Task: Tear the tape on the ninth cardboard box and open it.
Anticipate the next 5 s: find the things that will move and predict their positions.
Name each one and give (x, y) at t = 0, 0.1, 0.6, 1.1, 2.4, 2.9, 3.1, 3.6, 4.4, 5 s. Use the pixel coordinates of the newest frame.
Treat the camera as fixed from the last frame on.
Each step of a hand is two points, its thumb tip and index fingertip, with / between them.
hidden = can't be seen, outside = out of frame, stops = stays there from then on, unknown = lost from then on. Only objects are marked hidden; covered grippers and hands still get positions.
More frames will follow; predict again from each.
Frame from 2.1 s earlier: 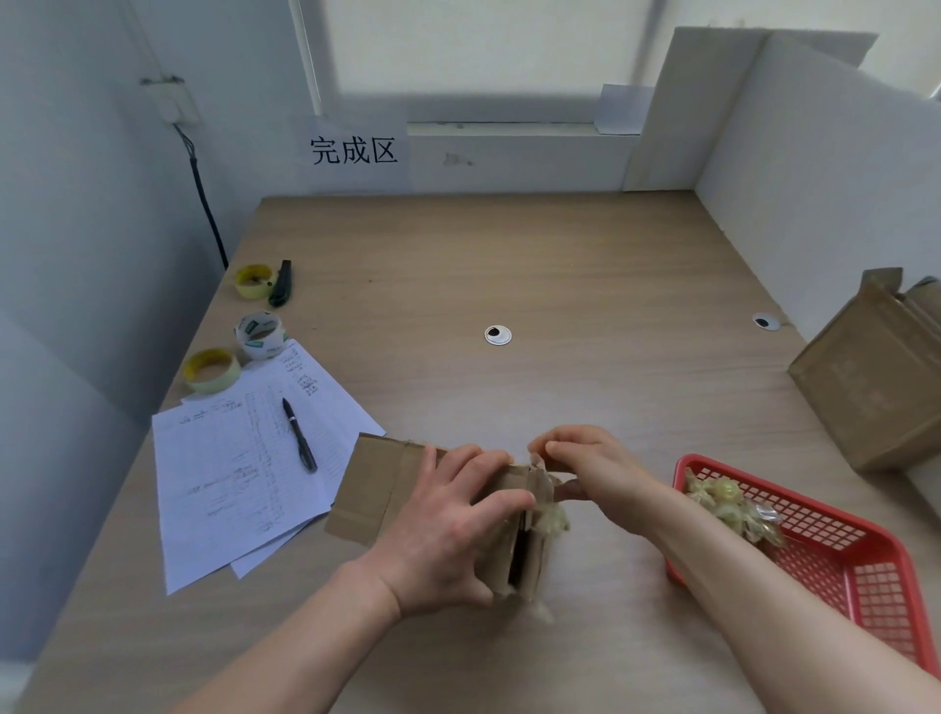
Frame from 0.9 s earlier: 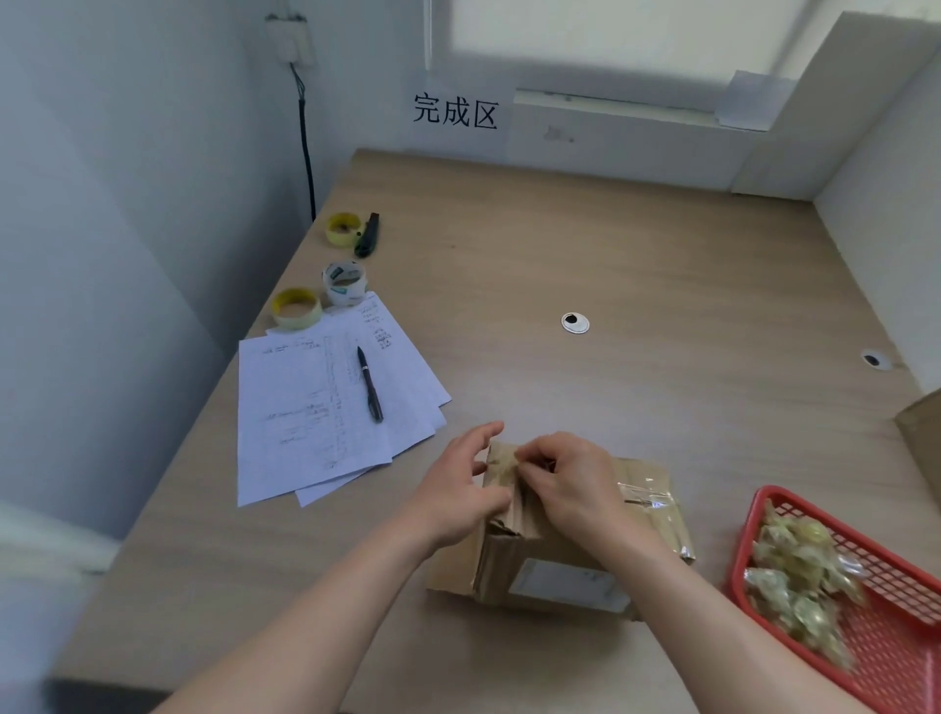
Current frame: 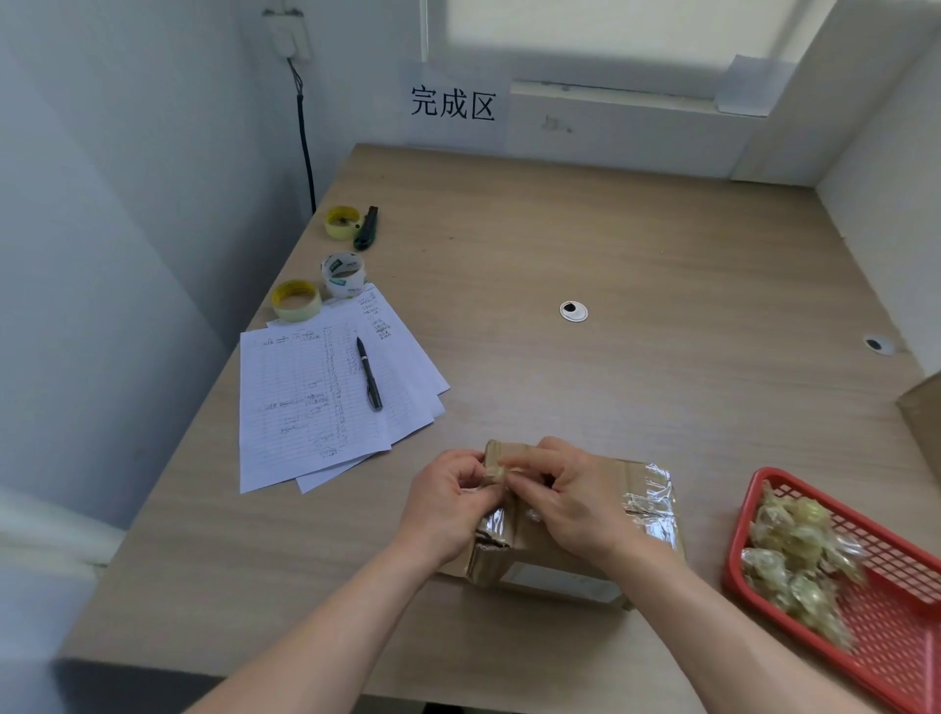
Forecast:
small brown cardboard box: (570, 530) (572, 530) (567, 534) (569, 539) (556, 528) (552, 527) (549, 524) (548, 529) (559, 559) (562, 534)
crumpled strip of clear packing tape: (496, 477) (499, 480) (515, 471) (498, 499) (472, 484) (472, 485) (466, 487) (463, 492) (457, 524) (466, 507)
left hand: (505, 485)/(500, 491) (502, 490)/(495, 494) (488, 500)/(492, 506) (494, 489)/(490, 509) (452, 512)/(441, 531) (453, 522)/(445, 522) (476, 541)/(447, 525) (475, 528)/(446, 527) (470, 530)/(468, 517) (450, 507)/(449, 537)
right hand: (508, 475)/(495, 459) (511, 477)/(502, 477) (543, 448)/(526, 439) (503, 472)/(510, 478) (466, 536)/(476, 499) (463, 509)/(465, 510) (469, 503)/(467, 505) (473, 491)/(481, 503) (474, 505)/(468, 510) (485, 508)/(471, 509)

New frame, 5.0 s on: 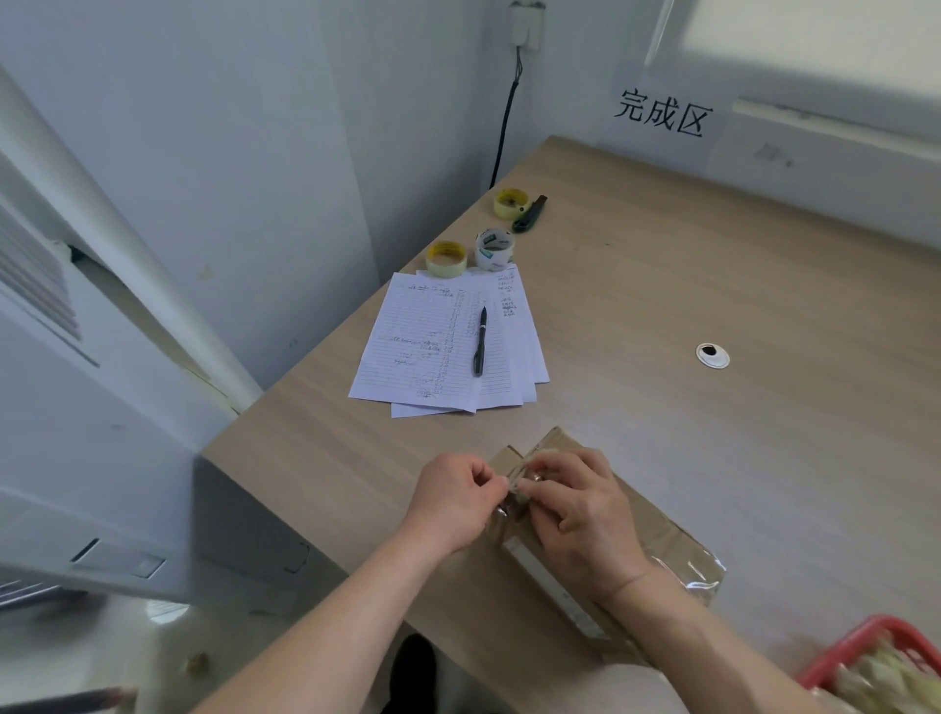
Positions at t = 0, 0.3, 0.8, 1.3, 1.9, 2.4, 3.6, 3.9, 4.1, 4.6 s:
crumpled strip of clear packing tape: (518, 483) (547, 466) (535, 480) (540, 490) (534, 498) (540, 509) (552, 510) stops
left hand: (503, 477)/(492, 501) (509, 477)/(496, 495) (511, 483)/(498, 487) (535, 488)/(522, 469) (553, 486)/(581, 449) (563, 487)/(579, 455) (544, 485)/(575, 459) (523, 473)/(565, 460) stops
right hand: (534, 493)/(521, 486) (554, 476)/(557, 442) (551, 505)/(551, 507) (543, 494)/(563, 496) (552, 508)/(566, 516) (543, 529)/(549, 526) (561, 533)/(587, 491) (584, 533)/(613, 494) (584, 516)/(586, 501) (579, 510)/(577, 502)

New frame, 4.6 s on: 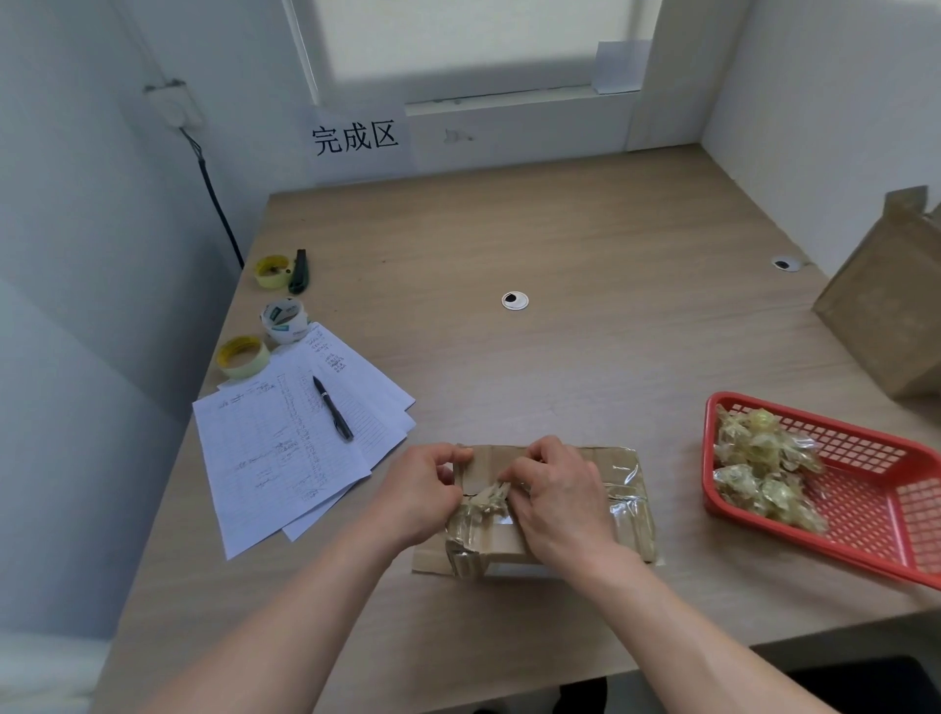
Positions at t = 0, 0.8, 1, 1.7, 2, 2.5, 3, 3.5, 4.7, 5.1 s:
left hand: (450, 491)/(471, 454) (452, 496)/(471, 451) (449, 497)/(470, 450) (450, 502)/(472, 453) (453, 502)/(472, 455) (481, 471)/(477, 462) (486, 508)/(491, 464) (527, 479)/(469, 469) (506, 482)/(477, 459) (495, 475)/(474, 460)
right hand: (508, 483)/(503, 478) (518, 493)/(510, 485) (520, 493)/(521, 494) (509, 509)/(516, 498) (509, 511)/(514, 512) (511, 526)/(513, 502) (511, 518)/(519, 516) (513, 529)/(525, 528) (506, 517)/(517, 499) (502, 513)/(510, 488)

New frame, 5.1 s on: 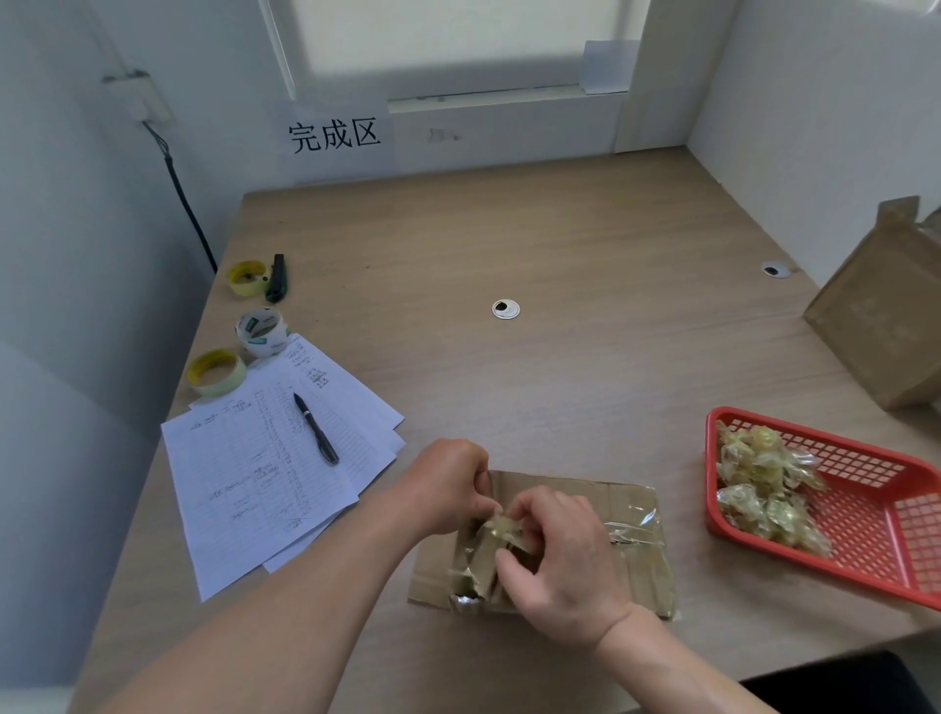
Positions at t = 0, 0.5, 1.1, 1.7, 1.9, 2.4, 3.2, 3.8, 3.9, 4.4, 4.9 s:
small brown cardboard box: (556, 543) (548, 540) (479, 492) (486, 496) (486, 495) (483, 498) stops
crumpled strip of clear packing tape: (503, 531) (483, 528) (453, 505) (474, 535) (474, 537) (468, 540) (470, 538) (466, 538) (467, 534) (472, 531) (461, 514)
left hand: (495, 505)/(473, 491) (482, 501)/(460, 491) (440, 522)/(445, 496) (485, 517)/(460, 528) (457, 520)/(456, 532) (471, 532)/(444, 529) (455, 518)/(450, 536) (472, 526)/(449, 509) (473, 529)/(448, 522) (456, 515)/(457, 520) (459, 506)/(451, 506)
right hand: (506, 554)/(514, 527) (503, 558)/(501, 534) (505, 494)/(517, 492) (480, 528)/(510, 505) (484, 528)/(509, 502) (481, 524)/(507, 496) (475, 528)/(503, 500) (475, 520)/(501, 494) (481, 518)/(501, 497) stops

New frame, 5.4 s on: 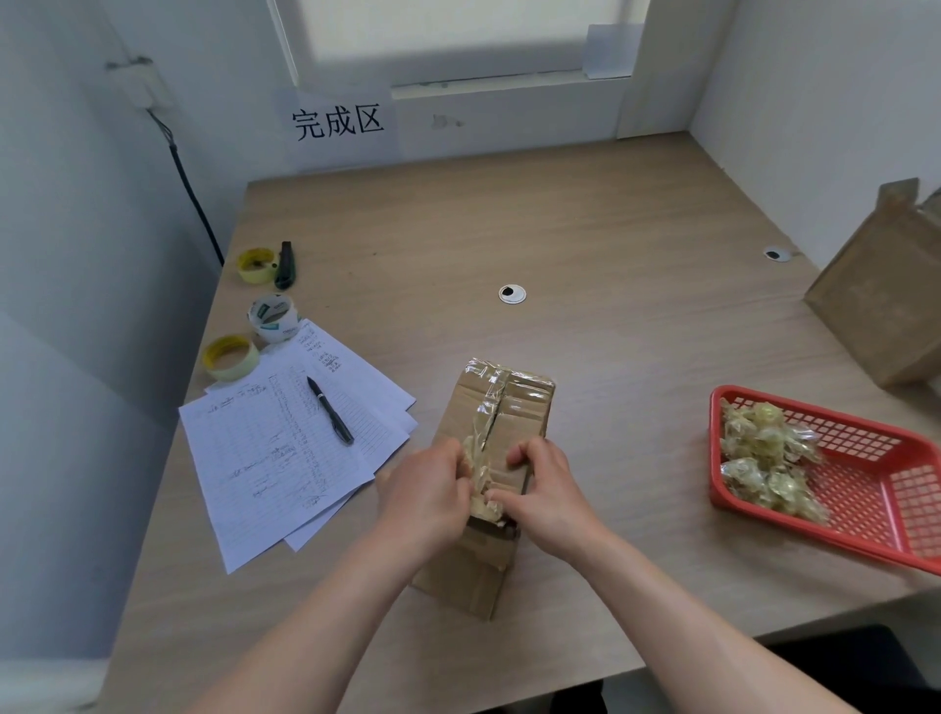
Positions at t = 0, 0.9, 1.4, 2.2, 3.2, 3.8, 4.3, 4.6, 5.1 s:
small brown cardboard box: (490, 465) (485, 461) (482, 463) (480, 464) (464, 483) (458, 493) (436, 494) (431, 483) (494, 486)
crumpled strip of clear packing tape: (479, 483) (467, 470) (460, 488) (456, 484) (430, 448) (433, 459) (397, 450) (379, 449) (379, 449)
left hand: (465, 469)/(462, 471) (457, 459)/(444, 471) (453, 476)/(463, 468) (456, 487)/(454, 477) (426, 465)/(422, 433) (423, 483)/(436, 445) (390, 486)/(376, 416) (438, 513)/(355, 432) (457, 520)/(438, 418)
right hand: (491, 493)/(511, 466) (483, 500)/(502, 468) (481, 496)/(499, 463) (462, 488)/(499, 461) (478, 490)/(494, 475) (440, 509)/(483, 479) (486, 475)/(489, 469) (444, 421)/(460, 366) (513, 437)/(530, 398)

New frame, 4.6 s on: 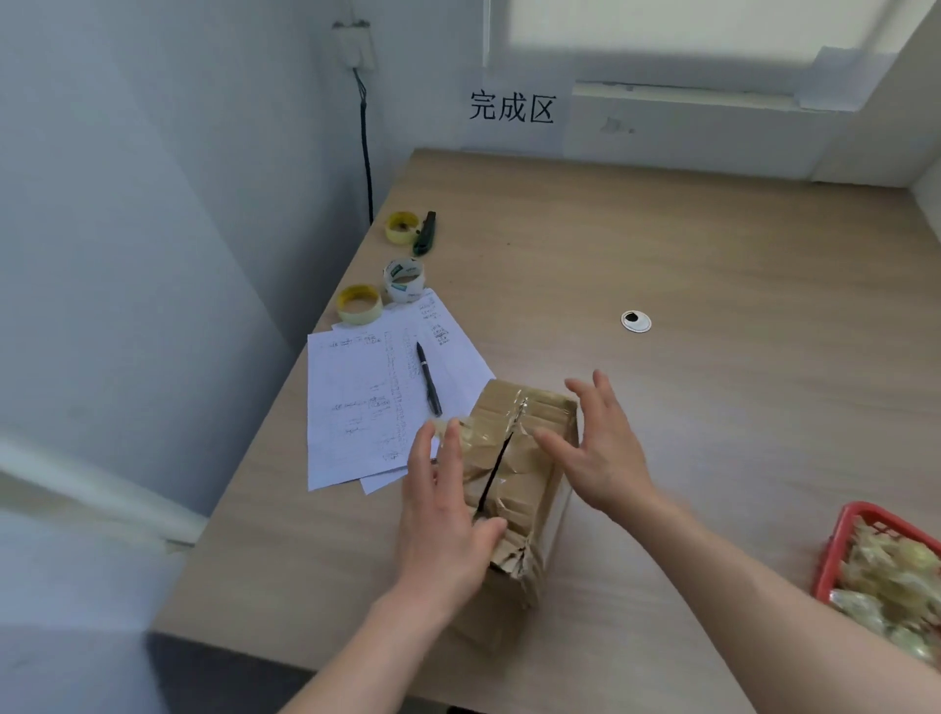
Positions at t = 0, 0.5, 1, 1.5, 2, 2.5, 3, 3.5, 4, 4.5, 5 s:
small brown cardboard box: (507, 486) (566, 512) (610, 514) (609, 516) (611, 508) (618, 507) (603, 507) (606, 510) (607, 518) stops
crumpled strip of clear packing tape: (470, 437) (470, 437) (591, 461) (639, 447) (686, 438) (697, 460) (664, 461) (675, 460) (677, 479) (718, 473) (706, 476)
left hand: (505, 517)/(456, 414) (521, 530)/(533, 427) (548, 527)/(568, 427) (541, 519)/(557, 447) (530, 506)/(550, 443) (555, 510)/(541, 450) (550, 508)/(541, 448) (545, 508)/(543, 451) (546, 511)/(548, 453) stops
right hand: (536, 431)/(566, 382) (600, 471)/(629, 438) (601, 449)/(610, 466) (630, 455)/(616, 422) (674, 432)/(667, 434) (718, 416)/(731, 429) (632, 472)/(646, 466) (650, 462)/(667, 480) (641, 495)/(670, 503) (706, 456)/(703, 469) (684, 471)/(689, 483)

